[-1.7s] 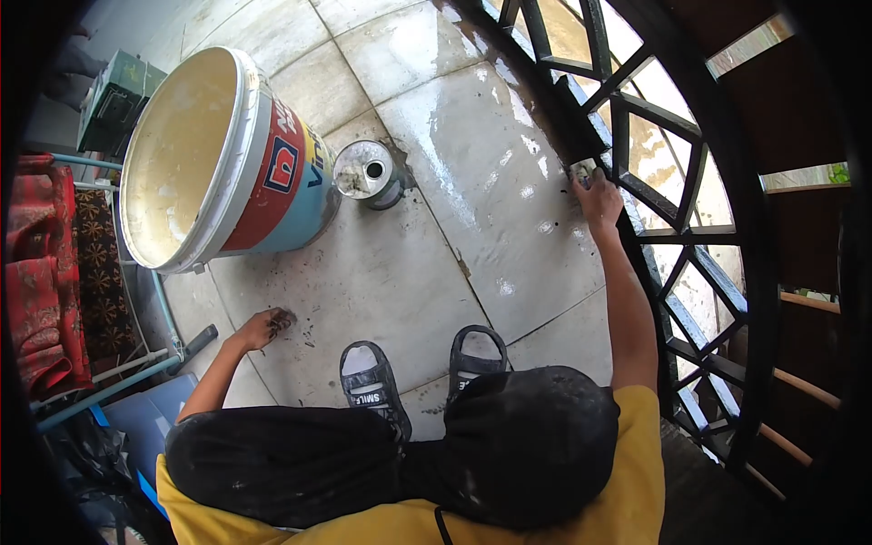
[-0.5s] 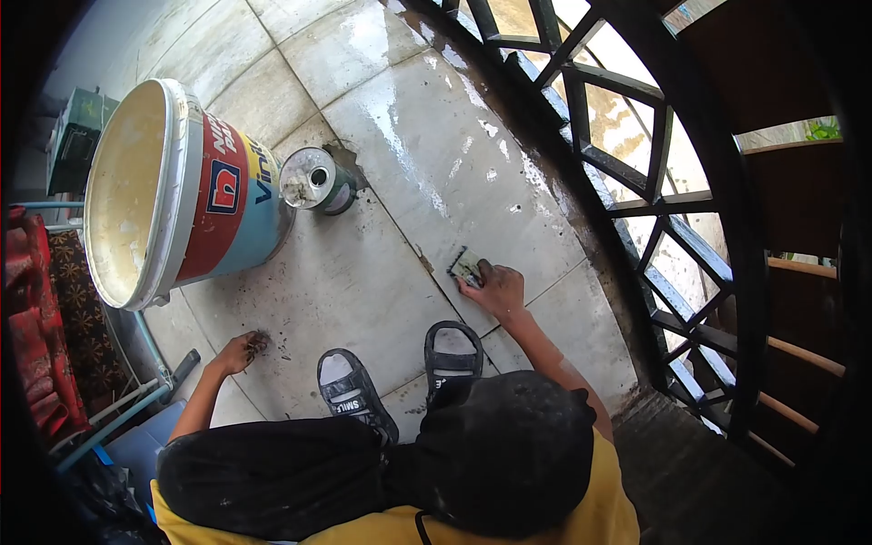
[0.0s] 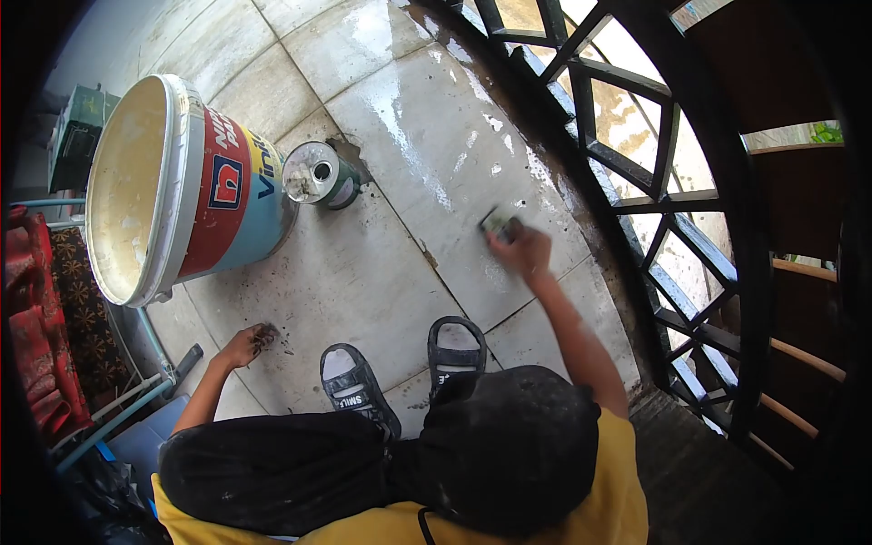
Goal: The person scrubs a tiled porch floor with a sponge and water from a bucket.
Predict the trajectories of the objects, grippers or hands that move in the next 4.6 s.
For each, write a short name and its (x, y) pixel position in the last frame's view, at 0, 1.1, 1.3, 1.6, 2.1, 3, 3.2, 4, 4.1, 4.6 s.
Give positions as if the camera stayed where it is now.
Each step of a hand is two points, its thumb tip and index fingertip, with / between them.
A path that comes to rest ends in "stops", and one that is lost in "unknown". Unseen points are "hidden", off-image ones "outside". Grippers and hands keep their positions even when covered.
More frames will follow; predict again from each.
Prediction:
dirty yellow-green sponge: (496, 225) (494, 223) (494, 223) (494, 223) (543, 159) (427, 196) (429, 193) (441, 240) (442, 240) (448, 238)
left hand: (268, 341)/(275, 334) (266, 340)/(278, 331) (264, 342)/(277, 332) (269, 336)/(278, 328) (272, 336)/(279, 329) (254, 335)/(265, 324) (256, 330)/(262, 321) (268, 303)/(272, 285) (276, 288)/(279, 264) (311, 273)/(310, 255)
right hand: (493, 229)/(515, 228) (488, 236)/(511, 229) (488, 236)/(511, 229) (488, 236)/(512, 229) (529, 165)/(553, 170) (423, 211)/(443, 195) (423, 207)/(446, 194) (435, 250)/(459, 238) (436, 251)/(460, 238) (442, 249)/(467, 240)

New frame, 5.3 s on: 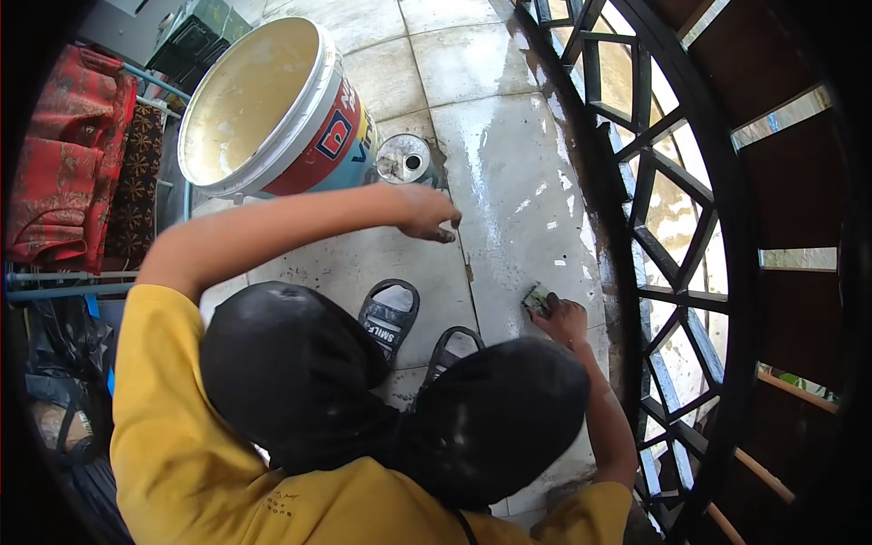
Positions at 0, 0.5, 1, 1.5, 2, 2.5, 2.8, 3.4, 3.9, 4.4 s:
dirty yellow-green sponge: (537, 298) (536, 312) (536, 309) (536, 307) (537, 306) (537, 306) (538, 306) (538, 306) (538, 306) (498, 300)
green metal can: (406, 163) (406, 163) (406, 161) (397, 203) (402, 197) (399, 199) (399, 202) (398, 203) (396, 204) (344, 240)
left hand: (446, 242)/(445, 224) (426, 238)/(416, 213) (427, 184)/(386, 156) (401, 231)/(375, 183) (404, 225)/(395, 176) (402, 229)/(405, 178) (400, 232)/(405, 181) (397, 233)/(405, 184) (396, 235)/(400, 183) (361, 266)/(330, 230)
right hand: (530, 311)/(550, 308) (529, 320)/(549, 325) (528, 313)/(546, 321) (527, 312)/(546, 320) (529, 310)/(546, 319) (528, 310)/(546, 320) (529, 310)/(547, 319) (529, 309)/(546, 317) (529, 310)/(546, 319) (494, 316)/(509, 297)

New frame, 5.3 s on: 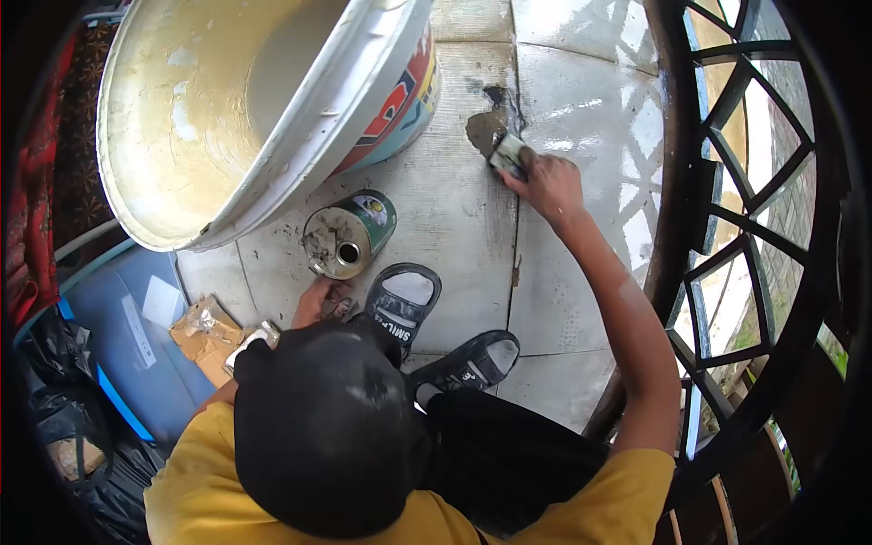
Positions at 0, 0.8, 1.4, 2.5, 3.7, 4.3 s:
dirty yellow-green sponge: (510, 155) (511, 205) (506, 146) (496, 217) (486, 128) (491, 172)
left hand: (346, 304)/(337, 278) (464, 330)/(475, 311) (475, 355)/(493, 337) (485, 344)/(496, 332) (493, 344)/(504, 330) (482, 345)/(500, 332)
right hand: (503, 180)/(530, 177) (504, 218)/(528, 209) (483, 167)/(511, 178) (479, 213)/(505, 226) (470, 142)/(488, 124) (471, 180)/(488, 164)

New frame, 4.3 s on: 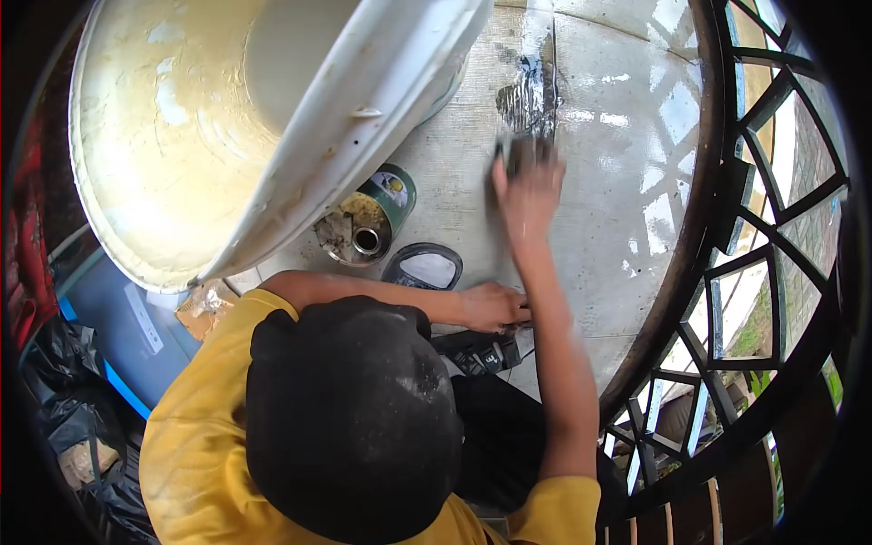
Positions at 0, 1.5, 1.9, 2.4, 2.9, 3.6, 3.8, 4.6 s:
dirty yellow-green sponge: (525, 153) (535, 175) (537, 66) (543, 230) (539, 225) (539, 225) (539, 226) (497, 243)
right hand: (502, 160)/(521, 143) (508, 187)/(527, 161) (508, 89)/(527, 67) (528, 235)/(546, 215) (525, 230)/(541, 212) (526, 229)/(543, 212) (526, 229)/(543, 212) (485, 250)/(492, 225)

